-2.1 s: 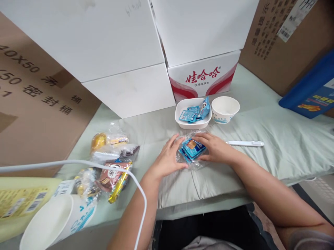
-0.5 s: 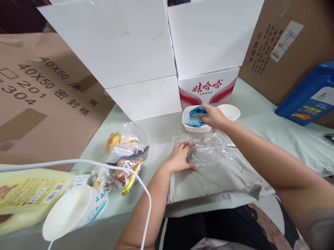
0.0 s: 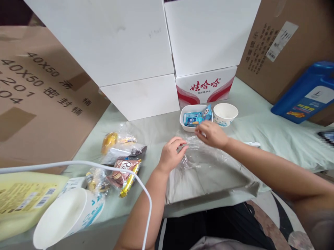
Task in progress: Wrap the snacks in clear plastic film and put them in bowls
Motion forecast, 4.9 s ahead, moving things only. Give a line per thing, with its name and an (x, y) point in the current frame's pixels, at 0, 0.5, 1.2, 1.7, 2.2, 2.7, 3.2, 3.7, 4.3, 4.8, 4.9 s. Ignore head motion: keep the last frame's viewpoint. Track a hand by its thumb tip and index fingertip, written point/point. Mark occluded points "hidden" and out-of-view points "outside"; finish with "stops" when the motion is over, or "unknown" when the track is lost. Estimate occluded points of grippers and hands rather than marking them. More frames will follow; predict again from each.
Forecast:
clear plastic film sheet: (198, 151) (194, 161) (204, 173) (192, 167) (189, 162) (197, 164) (206, 179) (207, 171) (211, 172) (209, 173) (208, 172)
left hand: (187, 147)/(188, 144) (185, 153)/(183, 143) (175, 203)/(182, 200) (164, 165)/(163, 164) (167, 156)/(165, 149) (194, 174)/(191, 156) (175, 201)/(180, 189) (175, 172)/(175, 173) (197, 176)/(195, 165) (216, 206)/(221, 180) (215, 203)/(215, 173)
right hand: (194, 134)/(194, 133) (198, 171)/(200, 147) (241, 191)/(233, 190) (221, 159)/(219, 160) (213, 154)/(212, 148) (216, 171)/(214, 154) (243, 191)/(230, 185) (238, 164)/(234, 160) (238, 171)/(239, 173) (231, 185)/(221, 183) (219, 166)/(210, 166)

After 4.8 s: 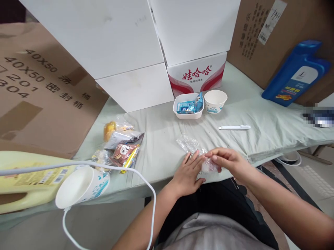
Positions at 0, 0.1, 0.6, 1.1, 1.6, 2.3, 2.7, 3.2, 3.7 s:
clear plastic film sheet: (197, 151) (195, 151) (185, 146) (189, 143) (184, 138) (186, 137) (187, 135) (182, 134) (179, 134)
left hand: (204, 179)/(209, 157) (203, 177)/(203, 152) (198, 165)/(199, 154) (180, 141)/(179, 139) (180, 130)/(175, 124) (181, 139)/(184, 139) (183, 134)/(182, 139) (182, 135)/(180, 135) (173, 132)/(173, 130)
right hand: (211, 156)/(205, 157) (203, 142)/(197, 145) (183, 133)/(182, 135) (187, 135)/(185, 128) (185, 137)/(189, 138) (190, 140)/(187, 141) (189, 131)/(191, 135) (185, 137)/(181, 129) (183, 142)/(181, 133)

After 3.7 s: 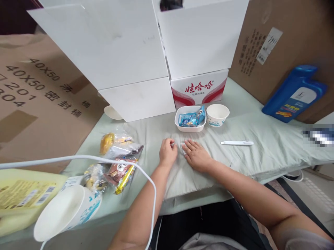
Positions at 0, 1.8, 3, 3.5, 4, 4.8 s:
white snack packets: (118, 151) (175, 138) (206, 153) (205, 153) (199, 155) (201, 159)
clear plastic film sheet: hidden (172, 140) (205, 152) (204, 152) (187, 153) (198, 154)
white utility knife: (237, 143) (237, 143) (229, 143) (226, 153) (248, 151) (248, 151)
left hand: (173, 145)/(174, 143) (175, 140)/(175, 137) (195, 154)/(200, 155) (196, 158)/(196, 145) (178, 141)/(179, 142) (187, 150)/(192, 149)
right hand: (185, 157)/(182, 147) (183, 133)/(173, 134) (227, 144)/(224, 140) (229, 152)/(221, 150) (207, 160)/(200, 157) (208, 164)/(206, 156)

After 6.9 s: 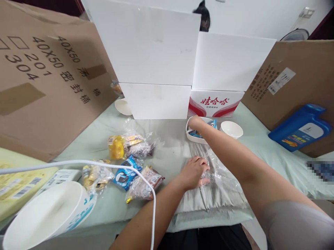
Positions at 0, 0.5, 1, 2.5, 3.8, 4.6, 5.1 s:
clear plastic film sheet: (208, 174) (208, 174) (206, 160) (204, 176) (212, 183) (213, 189) (208, 177)
left hand: (208, 182)/(209, 171) (208, 181)/(209, 170) (191, 159)/(192, 155) (184, 174)/(181, 169) (212, 192)/(210, 173) (188, 209)/(190, 201) (182, 176)/(180, 172)

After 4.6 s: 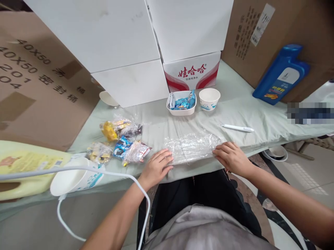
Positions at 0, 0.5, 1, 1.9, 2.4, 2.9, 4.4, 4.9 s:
clear plastic film sheet: (192, 148) (189, 141) (194, 141) (202, 143) (192, 137) (188, 136) (189, 127) (188, 125)
left hand: (172, 164)/(174, 159) (167, 143)/(166, 141) (181, 143)/(180, 134) (200, 150)/(199, 142) (191, 150)/(199, 151) (192, 148)/(198, 147) (182, 123)/(183, 122) (188, 120)/(186, 122)
right hand: (217, 156)/(212, 152) (214, 132)/(211, 133) (210, 133)/(212, 133) (226, 163)/(219, 163) (194, 131)/(190, 128) (185, 131)/(183, 125) (193, 122)/(191, 123) (194, 122)/(189, 124)

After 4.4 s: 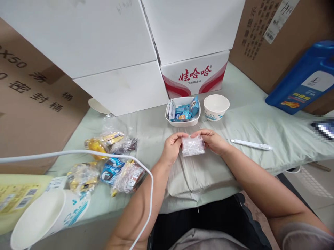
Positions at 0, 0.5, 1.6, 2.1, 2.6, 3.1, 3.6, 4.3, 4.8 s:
clear plastic film sheet: (193, 145) (192, 142) (191, 144) (200, 120) hidden hidden hidden hidden hidden
white utility knife: (251, 144) (251, 144) (251, 144) (251, 144) (251, 144) (251, 144) (252, 150) (252, 152) (207, 154)
wrapped brown and gold snack bundle: (128, 177) (128, 177) (128, 177) (128, 177) (128, 177) (128, 177) (128, 177) (183, 165) (181, 164)
left hand: (184, 139)/(186, 138) (192, 138)/(189, 137) (189, 140)/(190, 140) (185, 133)/(185, 135) (192, 142)/(192, 140) (194, 144)/(195, 142) (189, 163)/(189, 155) (181, 174)/(179, 161) (179, 173)/(164, 156)
right hand: (197, 139)/(195, 139) (199, 138)/(192, 140) (190, 142)/(191, 136) (208, 122)/(202, 125) (207, 101)/(211, 108) (227, 118)/(225, 115) (238, 147)/(234, 141) (235, 147)/(232, 143) (197, 154)/(192, 152)

